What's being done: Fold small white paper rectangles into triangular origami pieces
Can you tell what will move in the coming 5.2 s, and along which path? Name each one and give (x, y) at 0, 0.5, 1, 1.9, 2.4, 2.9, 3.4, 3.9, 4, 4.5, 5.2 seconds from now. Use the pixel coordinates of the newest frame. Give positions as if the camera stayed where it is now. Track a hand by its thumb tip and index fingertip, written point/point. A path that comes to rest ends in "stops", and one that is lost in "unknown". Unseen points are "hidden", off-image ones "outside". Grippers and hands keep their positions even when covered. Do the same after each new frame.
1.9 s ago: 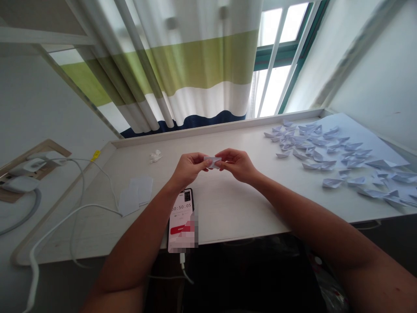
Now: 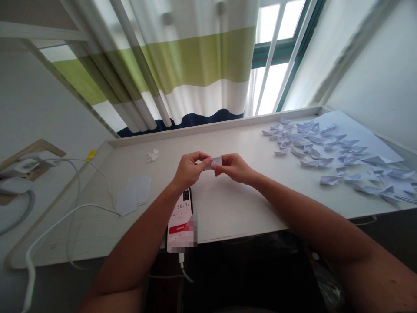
small folded white paper: (214, 163) (215, 154) (213, 155) (216, 154) (217, 154) (219, 156) (216, 155) (215, 154) (215, 155) (211, 155) (217, 164)
left hand: (214, 159)/(212, 162) (213, 158)/(211, 155) (213, 158)/(208, 153) (218, 164)/(212, 162) (219, 162)/(212, 161) (222, 162)/(220, 167) (219, 162)/(216, 166) (217, 159)/(215, 165) (218, 160)/(214, 166) (214, 157)/(208, 154) (215, 162)/(216, 164)
right hand: (209, 168)/(212, 170) (214, 156)/(219, 158) (215, 160)/(209, 161) (212, 161)/(219, 159) (213, 162)/(221, 159) (213, 162)/(226, 153) (214, 156)/(218, 165) (214, 156)/(217, 167) (214, 157)/(217, 164) (213, 160)/(211, 154) (215, 153)/(218, 159)

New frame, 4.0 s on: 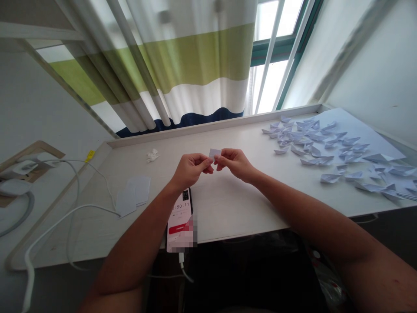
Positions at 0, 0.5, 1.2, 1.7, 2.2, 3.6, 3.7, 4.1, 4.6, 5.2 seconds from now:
small folded white paper: (214, 154) (210, 154) (217, 163) (209, 161) (210, 167) (205, 170) stops
left hand: (217, 160)/(214, 165) (213, 156)/(207, 154) (214, 161)/(216, 163) (209, 154)/(212, 156) (214, 158)/(208, 162) (212, 163)/(205, 161) stops
right hand: (213, 156)/(216, 163) (213, 159)/(210, 154) (214, 152)/(217, 159) (209, 168)/(207, 163) (210, 161)/(211, 164) (211, 176)/(206, 172) (211, 175)/(208, 173) (212, 178)/(210, 174) (212, 180)/(211, 177) (211, 168)/(210, 168)

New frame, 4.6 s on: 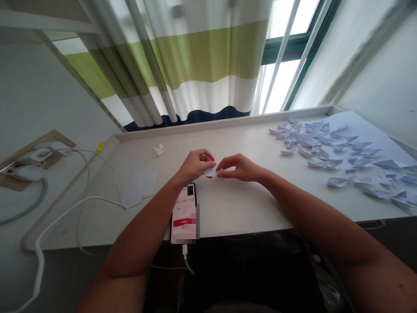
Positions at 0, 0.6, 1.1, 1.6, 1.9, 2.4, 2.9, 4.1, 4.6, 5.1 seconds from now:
small folded white paper: (210, 171) (212, 169) (210, 167) (210, 166) (214, 163) (220, 161) (219, 165) (220, 159) (217, 153) (217, 155)
left hand: (218, 164)/(213, 162) (219, 162)/(213, 159) (220, 161)/(213, 158) (219, 159)/(212, 157) (220, 157)/(213, 155) (224, 161)/(215, 155) (225, 163)/(220, 162) (221, 158)/(215, 157) (221, 158)/(219, 150) (221, 158)/(222, 150)
right hand: (217, 177)/(216, 174) (218, 165)/(216, 165) (218, 169)/(214, 167) (217, 169)/(212, 167) (217, 160)/(217, 163) (219, 157)/(222, 153) (216, 159)/(221, 163) (221, 153)/(224, 159) (222, 153)/(219, 149) (220, 154)/(219, 150)

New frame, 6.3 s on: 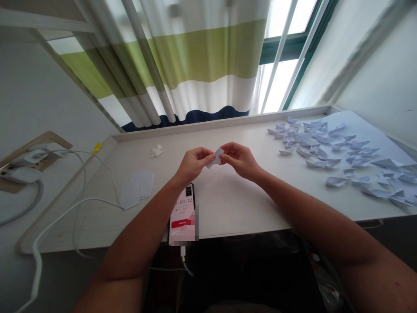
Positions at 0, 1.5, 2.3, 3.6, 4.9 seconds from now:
small folded white paper: (216, 157) (216, 156) (222, 156) (221, 146) (217, 153)
right hand: (218, 156)/(219, 154) (220, 158)/(214, 160) (216, 156)/(220, 152) (222, 148)/(225, 141) (221, 153)/(222, 145)

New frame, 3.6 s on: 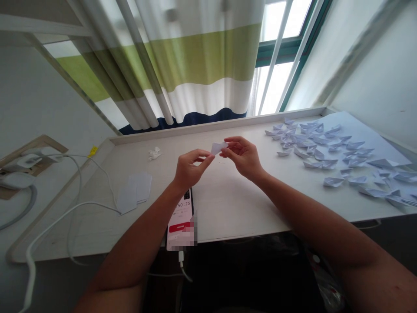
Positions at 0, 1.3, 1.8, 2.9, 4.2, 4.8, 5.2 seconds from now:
small folded white paper: (218, 149) (214, 156) (218, 160) (214, 158) (214, 160) (209, 161) (210, 161)
left hand: (215, 158)/(213, 158) (219, 160)/(213, 152) (218, 161)/(215, 163) (218, 163)/(217, 152) (204, 149)/(207, 155) (210, 154)/(209, 159) (210, 155)/(209, 158)
right hand: (219, 150)/(222, 144) (218, 155)/(219, 148) (218, 149)/(217, 163) (215, 156)/(219, 160) (211, 166)/(217, 162) (209, 171)/(213, 170) (209, 169)/(214, 175)

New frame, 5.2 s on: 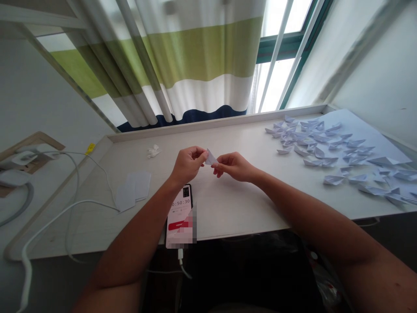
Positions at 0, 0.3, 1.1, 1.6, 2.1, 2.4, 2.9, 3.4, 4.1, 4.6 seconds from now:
small folded white paper: (210, 158) (211, 156) (212, 158) (213, 155) (213, 159) (215, 159) (216, 158) (214, 155) (214, 157) (219, 164)
left hand: (210, 152)/(210, 155) (210, 150)/(210, 154) (215, 154)/(212, 157) (219, 156)/(217, 158) (216, 156)/(219, 160) (213, 162)/(220, 157) (216, 158)/(218, 153) (219, 159)/(213, 150) (222, 161)/(219, 167) (224, 171)/(218, 178)
right hand: (209, 166)/(214, 172) (213, 158)/(214, 169) (213, 159)/(213, 163) (212, 161)/(210, 163) (213, 163)/(215, 162) (213, 159)/(213, 159) (216, 154)/(213, 153) (214, 159)/(219, 153) (214, 157)/(216, 160) (216, 155)/(225, 166)

